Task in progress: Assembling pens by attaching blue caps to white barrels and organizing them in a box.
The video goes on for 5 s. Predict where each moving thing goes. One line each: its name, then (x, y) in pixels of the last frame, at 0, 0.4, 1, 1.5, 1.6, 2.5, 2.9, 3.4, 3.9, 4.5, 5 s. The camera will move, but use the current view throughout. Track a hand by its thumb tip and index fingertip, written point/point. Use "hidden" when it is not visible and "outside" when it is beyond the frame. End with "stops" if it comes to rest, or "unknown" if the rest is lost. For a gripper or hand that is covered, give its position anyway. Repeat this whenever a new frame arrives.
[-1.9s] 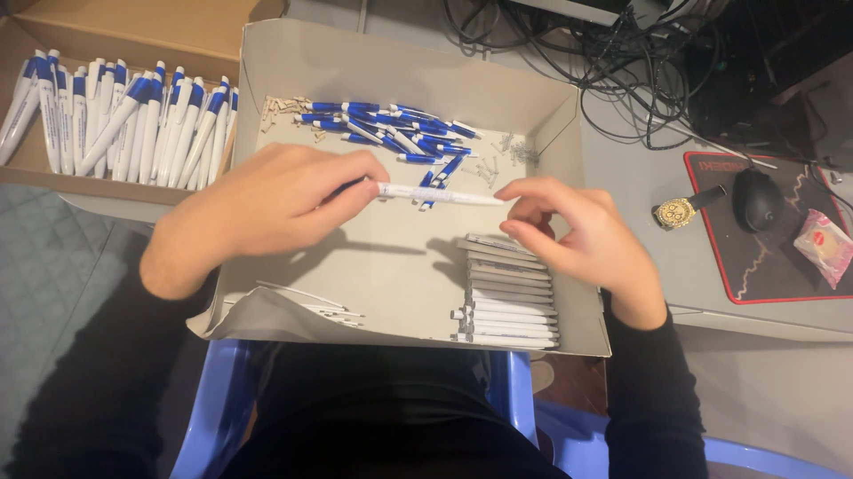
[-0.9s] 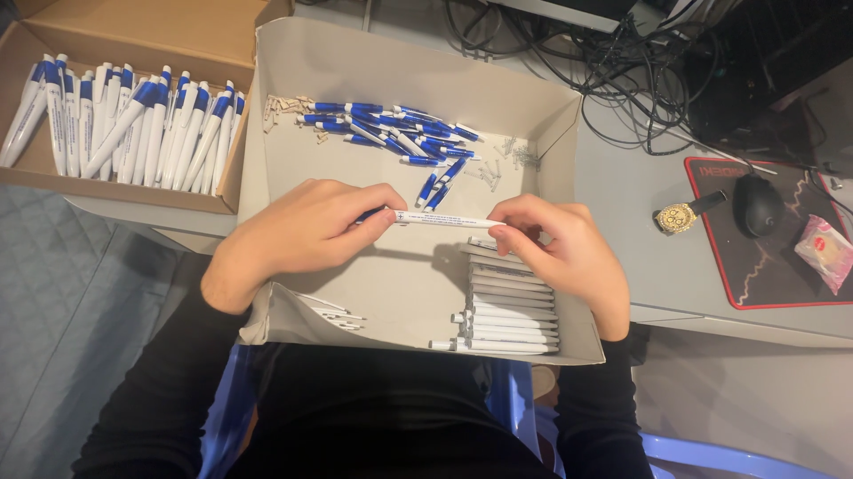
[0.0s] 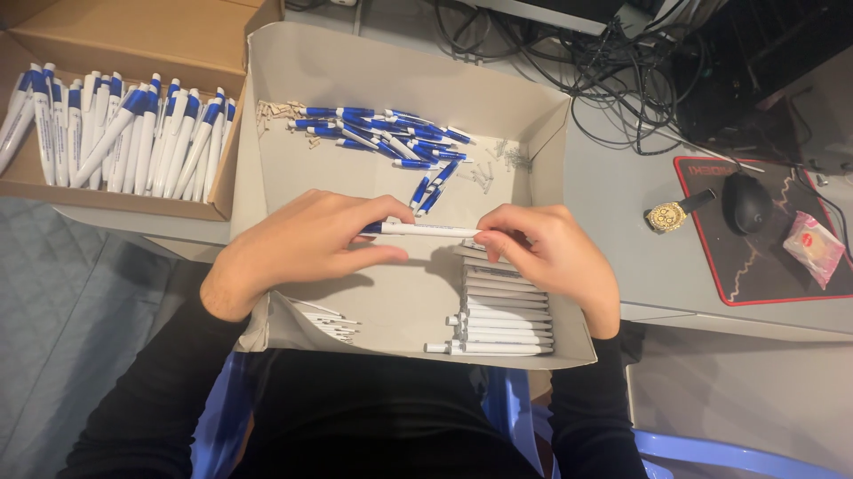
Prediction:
left hand: (400, 251)/(409, 225) (402, 238)/(408, 234) (399, 237)/(404, 243) (398, 238)/(404, 247) (399, 238)/(405, 245) (397, 252)/(403, 233) (400, 252)/(404, 232) (399, 242)/(413, 232) (400, 239)/(413, 241) (400, 253)/(409, 241) (402, 253)/(408, 236)
right hand: (482, 233)/(476, 243) (483, 235)/(477, 252) (482, 243)/(467, 235) (478, 242)/(461, 242) (478, 242)/(461, 243) (478, 236)/(482, 267) (478, 237)/(474, 260) (478, 251)/(467, 234) (481, 249)/(469, 243) (479, 245)/(464, 252) (475, 239)/(476, 264)

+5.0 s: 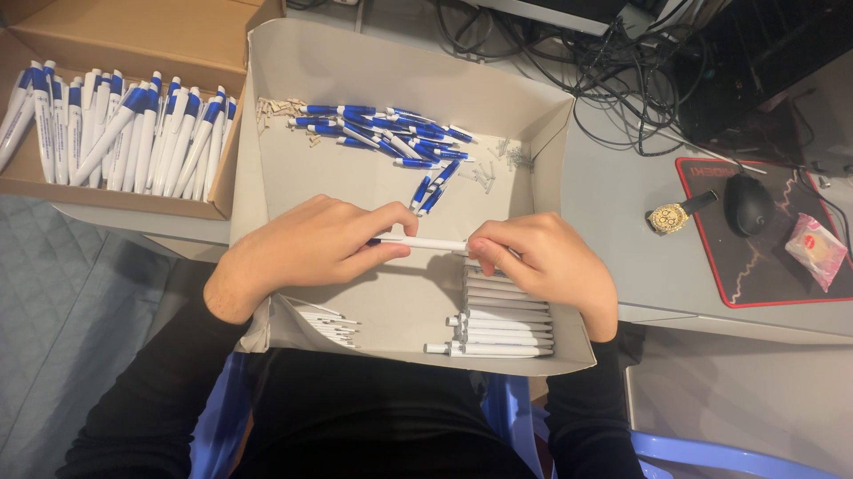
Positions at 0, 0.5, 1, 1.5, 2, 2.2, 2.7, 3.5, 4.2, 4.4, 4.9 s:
left hand: (402, 254)/(408, 236) (401, 244)/(418, 238) (399, 241)/(416, 241) (401, 258)/(406, 243) (401, 252)/(413, 240) (402, 248)/(418, 241) (399, 243)/(415, 248) (401, 258)/(405, 250) stops
right hand: (476, 240)/(477, 266) (475, 259)/(468, 250) (477, 252)/(467, 252) (476, 247)/(469, 262) (474, 242)/(481, 270) (476, 244)/(474, 261) (474, 252)/(464, 255) (473, 248)/(484, 278) (475, 251)/(472, 262) (475, 256)/(465, 254) (474, 249)/(466, 265)

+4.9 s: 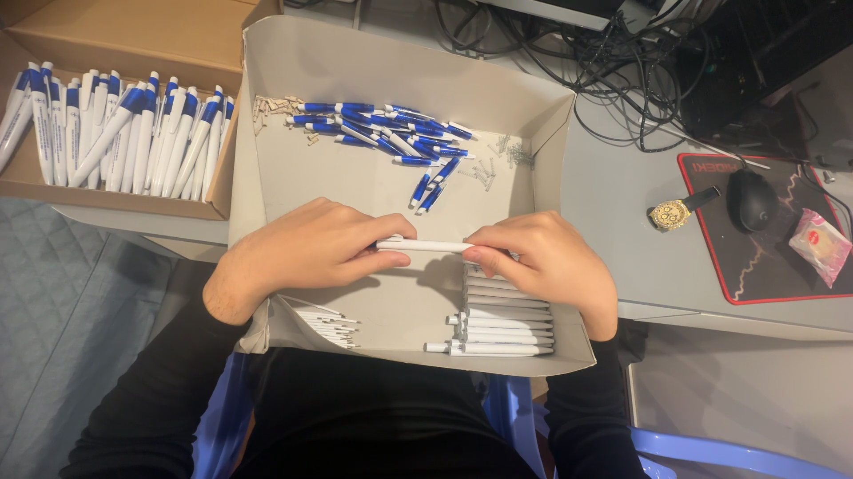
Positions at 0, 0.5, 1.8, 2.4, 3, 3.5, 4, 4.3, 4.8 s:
right hand: (473, 247)/(465, 264) (471, 245)/(489, 280) (470, 247)/(491, 283) (469, 247)/(491, 283) (466, 258)/(463, 264) (467, 252)/(478, 275) (464, 265)/(472, 274) (469, 256)/(481, 272) (471, 244)/(489, 276)

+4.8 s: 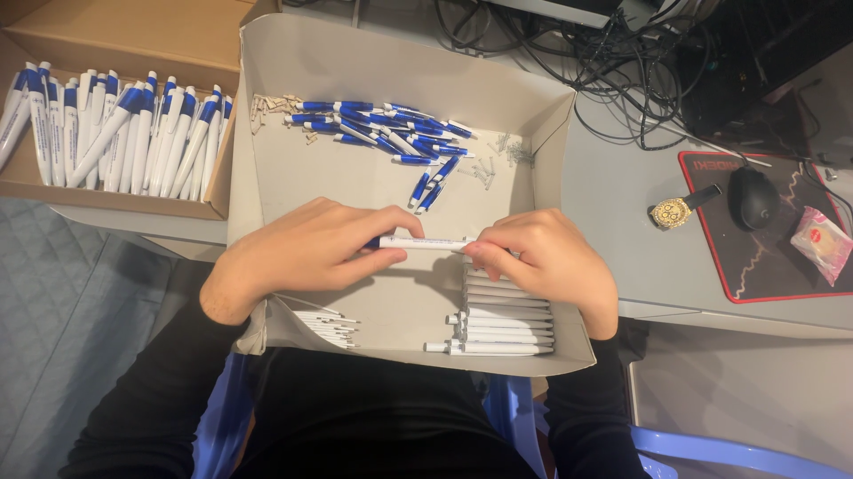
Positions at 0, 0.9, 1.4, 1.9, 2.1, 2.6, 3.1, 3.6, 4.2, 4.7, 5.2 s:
white pen with blue cap: (416, 243) (206, 72) (115, 101) hidden hidden hidden hidden hidden hidden hidden hidden
left hand: (399, 260)/(414, 242) (182, 30)/(191, 46) (137, 66)/(102, 60) (159, 104)/(149, 80) (158, 102)/(152, 75) (182, 56)/(187, 50) (310, 298)/(311, 278) (317, 318)/(314, 305) (315, 299)/(311, 300) (320, 287)/(308, 290) (342, 235)/(321, 234)
right hand: (470, 243)/(488, 275) (497, 239)/(477, 241) (486, 241)/(473, 247) (487, 243)/(474, 248) (488, 243)/(474, 247) (488, 243)/(474, 247) (493, 240)/(475, 249) (494, 239)/(475, 246) (508, 218)/(492, 223) (497, 186)/(490, 187) (497, 187)/(501, 190)

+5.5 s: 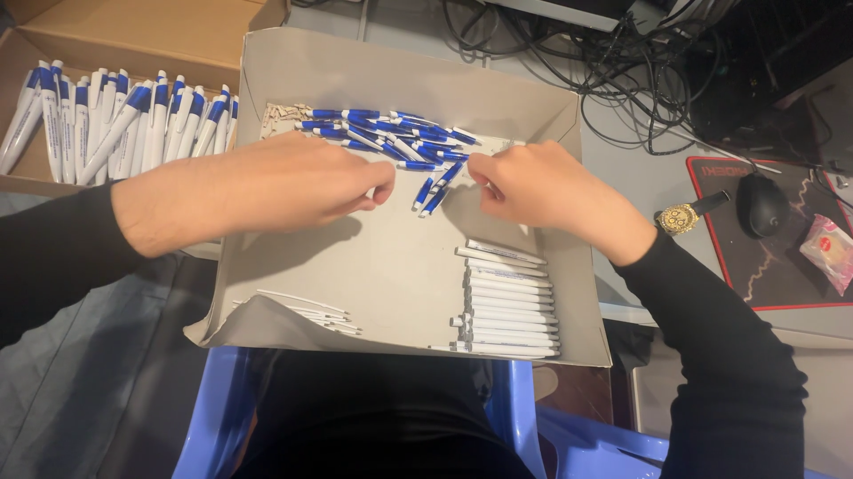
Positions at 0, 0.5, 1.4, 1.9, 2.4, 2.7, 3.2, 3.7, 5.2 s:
thin white ink refill: hidden hidden (422, 221) (419, 217) (423, 222) (421, 227) (417, 228) hidden (422, 238)
small metal spring: hidden hidden (443, 225) (442, 224) (436, 227) (434, 230) (427, 228) hidden (427, 240)
left hand: (365, 200)/(363, 201) (381, 201)/(399, 211) (404, 217)/(409, 218) (402, 214)/(412, 210) (409, 223)/(412, 223) (410, 229)/(411, 230) (415, 235)/(419, 223) (425, 253)/(435, 249) (409, 242)/(410, 233)
right hand: (497, 188)/(492, 188) (470, 218)/(459, 218) (458, 232)/(444, 223) (459, 232)/(444, 223) (451, 237)/(439, 230) (447, 240)/(438, 235) (437, 239)/(439, 239) (438, 257)/(445, 262) (489, 247)/(487, 243)

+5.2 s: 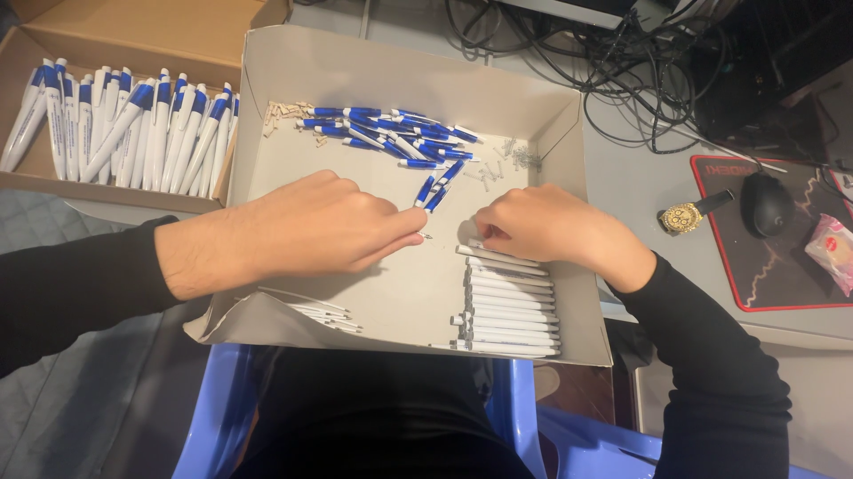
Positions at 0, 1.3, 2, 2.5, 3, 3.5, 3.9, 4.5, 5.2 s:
thin white ink refill: (421, 236) (415, 228) (421, 234) (420, 225) (418, 206) hidden hidden hidden hidden
white pen barrel: (496, 249) (476, 228) (466, 240) (450, 237) (446, 227) (439, 242) stops
left hand: (409, 239)/(410, 231) (392, 233)/(412, 215) (413, 243)/(418, 224) (412, 228)/(430, 219) (426, 135)/(442, 146) (316, 95)/(317, 107) (311, 126)/(309, 131) (303, 134)/(309, 143) (331, 138)/(327, 130)
right hand: (490, 245)/(488, 241) (459, 230)/(453, 234) (445, 245)/(444, 243) (438, 245)/(447, 239) (444, 238)/(443, 223) (445, 243)/(436, 236) (443, 252)/(433, 243) (443, 248)/(440, 251) (443, 248)/(438, 252)

